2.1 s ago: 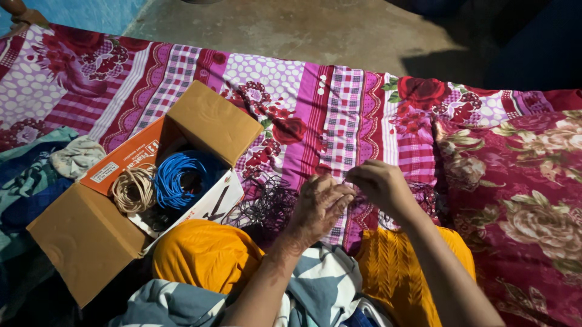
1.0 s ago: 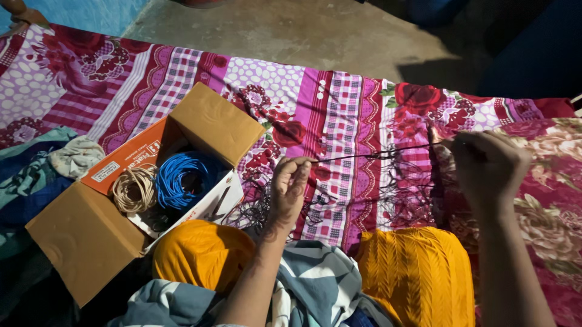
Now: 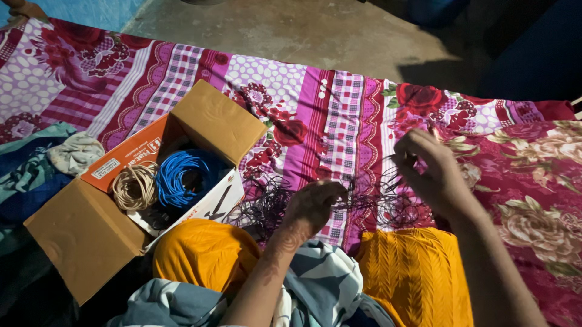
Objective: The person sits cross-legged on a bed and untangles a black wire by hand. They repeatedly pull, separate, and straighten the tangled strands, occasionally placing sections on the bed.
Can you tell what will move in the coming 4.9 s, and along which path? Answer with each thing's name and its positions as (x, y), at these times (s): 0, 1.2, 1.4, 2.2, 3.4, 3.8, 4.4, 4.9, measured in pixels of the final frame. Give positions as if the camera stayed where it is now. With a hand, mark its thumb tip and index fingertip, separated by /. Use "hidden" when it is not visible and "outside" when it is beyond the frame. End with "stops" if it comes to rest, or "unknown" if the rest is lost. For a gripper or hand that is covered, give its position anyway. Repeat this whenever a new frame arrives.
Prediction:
tangled black wire: (356, 195) (353, 198) (355, 196) (337, 198) (363, 205) (364, 201) (356, 189) (354, 177)
left hand: (336, 190)/(345, 193) (340, 183)/(335, 178) (343, 186)/(336, 179) (323, 175)/(334, 180) (352, 212)/(356, 203) (346, 197)/(345, 190) (302, 169)/(301, 162) (316, 177)/(313, 169)
right hand: (390, 159)/(392, 160) (389, 192)/(384, 197) (398, 181)/(389, 183) (351, 219)/(346, 212) (361, 180)/(364, 174) (390, 179)/(393, 173) (502, 153)/(508, 148) (550, 136)/(558, 126)

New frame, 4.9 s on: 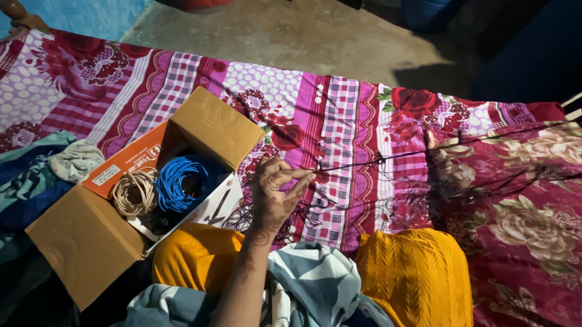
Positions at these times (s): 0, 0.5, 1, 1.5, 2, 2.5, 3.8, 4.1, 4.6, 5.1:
tangled black wire: (350, 177) (355, 198) (337, 192) (347, 192) (354, 197) stops
left hand: (313, 177)/(310, 170) (319, 181)/(313, 179) (305, 174)/(307, 173) (317, 180)/(310, 179) (342, 194)/(336, 190) (347, 191)/(340, 189) (347, 207)/(352, 201) (342, 203)/(350, 203) (353, 204)/(349, 197) (362, 205)/(352, 190)
right hand: (540, 132)/(547, 122) (415, 169)/(403, 160) (350, 194)/(348, 188) (379, 189)/(377, 181) (377, 190)/(379, 184) (376, 195)/(374, 194) (370, 201)/(364, 202) (368, 199)/(366, 197) (357, 211)/(361, 199) (371, 209)/(368, 199)

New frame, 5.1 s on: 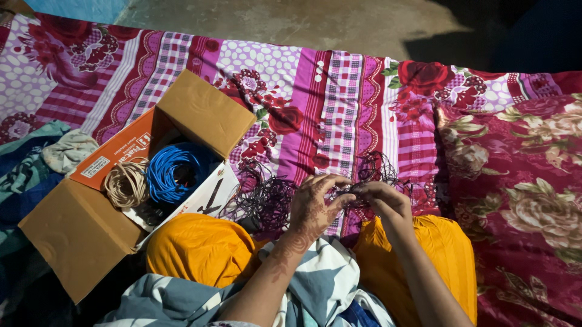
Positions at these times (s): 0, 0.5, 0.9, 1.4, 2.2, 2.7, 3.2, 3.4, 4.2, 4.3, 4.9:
tangled black wire: (353, 189) (352, 189) (355, 191) (351, 190) (355, 187) (350, 187) (332, 188) (334, 186) (338, 187) stops
left hand: (357, 198)/(347, 182) (359, 204)/(350, 192) (345, 192)/(340, 188) (337, 187)/(335, 181) (309, 169)/(308, 173) (301, 165)/(309, 171) (305, 163)/(315, 175) (298, 159)/(307, 169) (280, 153)/(288, 162) stops
right hand: (369, 200)/(365, 190) (367, 196)/(363, 188) (381, 191)/(379, 181) (378, 194)/(375, 178) (410, 183)/(409, 171) (375, 182)/(386, 171) (328, 190)/(342, 172) (340, 191)/(341, 175) (362, 180)/(360, 176) (360, 184)/(363, 176) (366, 179)/(362, 176)

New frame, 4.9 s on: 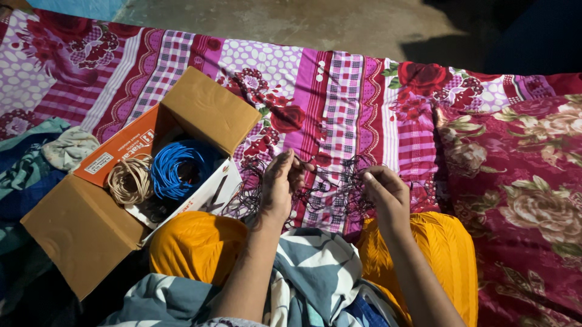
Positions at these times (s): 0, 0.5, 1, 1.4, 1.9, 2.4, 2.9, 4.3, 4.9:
left hand: (286, 150)/(294, 163) (287, 152)/(294, 164) (283, 150)/(291, 159) (337, 176)/(300, 147) (337, 184)/(338, 177) (340, 184)/(336, 180) (331, 182)/(338, 184) (334, 186)/(331, 176) (341, 191)/(340, 180)
right hand: (367, 177)/(364, 175) (345, 192)/(363, 180) (366, 183)/(364, 179) (360, 182)/(358, 181) (360, 179)/(355, 179) (358, 171)/(354, 178) (349, 191)/(350, 182) (376, 178)/(371, 183) (376, 179)/(371, 184)

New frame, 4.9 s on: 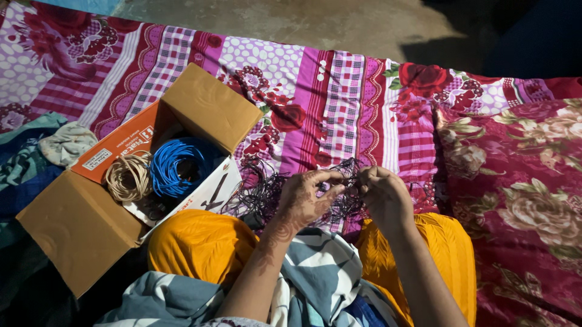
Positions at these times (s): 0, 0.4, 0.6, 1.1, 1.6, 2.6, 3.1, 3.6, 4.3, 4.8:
tangled black wire: (347, 187) (347, 186) (345, 183) (337, 181) (337, 183) (333, 178) (356, 178) (347, 176) (293, 188) (296, 191)
left hand: (342, 190)/(341, 178) (344, 189)/(344, 174) (341, 181)/(337, 168) (322, 180)/(326, 165) (336, 179)/(337, 169) (307, 159)/(317, 163) (299, 156)/(282, 160) (278, 144)/(269, 152) (267, 142)/(262, 140) (268, 149)/(271, 139)
right hand: (377, 177)/(372, 183) (368, 182)/(366, 174) (346, 187)/(360, 161) (343, 182)/(346, 174) (345, 185)/(348, 176) (319, 205)/(320, 180) (401, 169)/(406, 161) (467, 167)/(474, 160) (535, 173)/(559, 153) (329, 200)/(331, 180)

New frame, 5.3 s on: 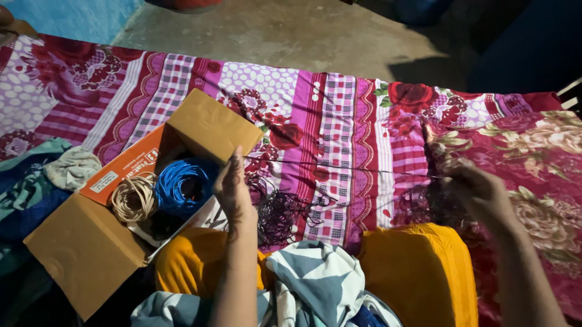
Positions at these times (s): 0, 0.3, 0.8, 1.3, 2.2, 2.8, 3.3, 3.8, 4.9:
tangled black wire: (305, 195) (308, 197) (337, 206) (307, 205) (295, 197) (306, 198) (316, 200) (311, 204) (342, 190)
left hand: (236, 159)/(239, 150) (293, 176)/(278, 182) (325, 182)/(329, 186) (254, 159)/(265, 160) (197, 166)/(212, 165) (255, 161)/(268, 162) (286, 173)/(298, 176) (230, 160)/(246, 162) (324, 182)/(330, 195)
right hand: (450, 184)/(448, 177) (463, 163)/(461, 158) (348, 196)/(345, 179) (363, 205)/(361, 194) (510, 176)/(521, 165) (409, 175)/(431, 149) (322, 206)/(319, 198) (411, 183)/(408, 177) (357, 200)/(369, 168)

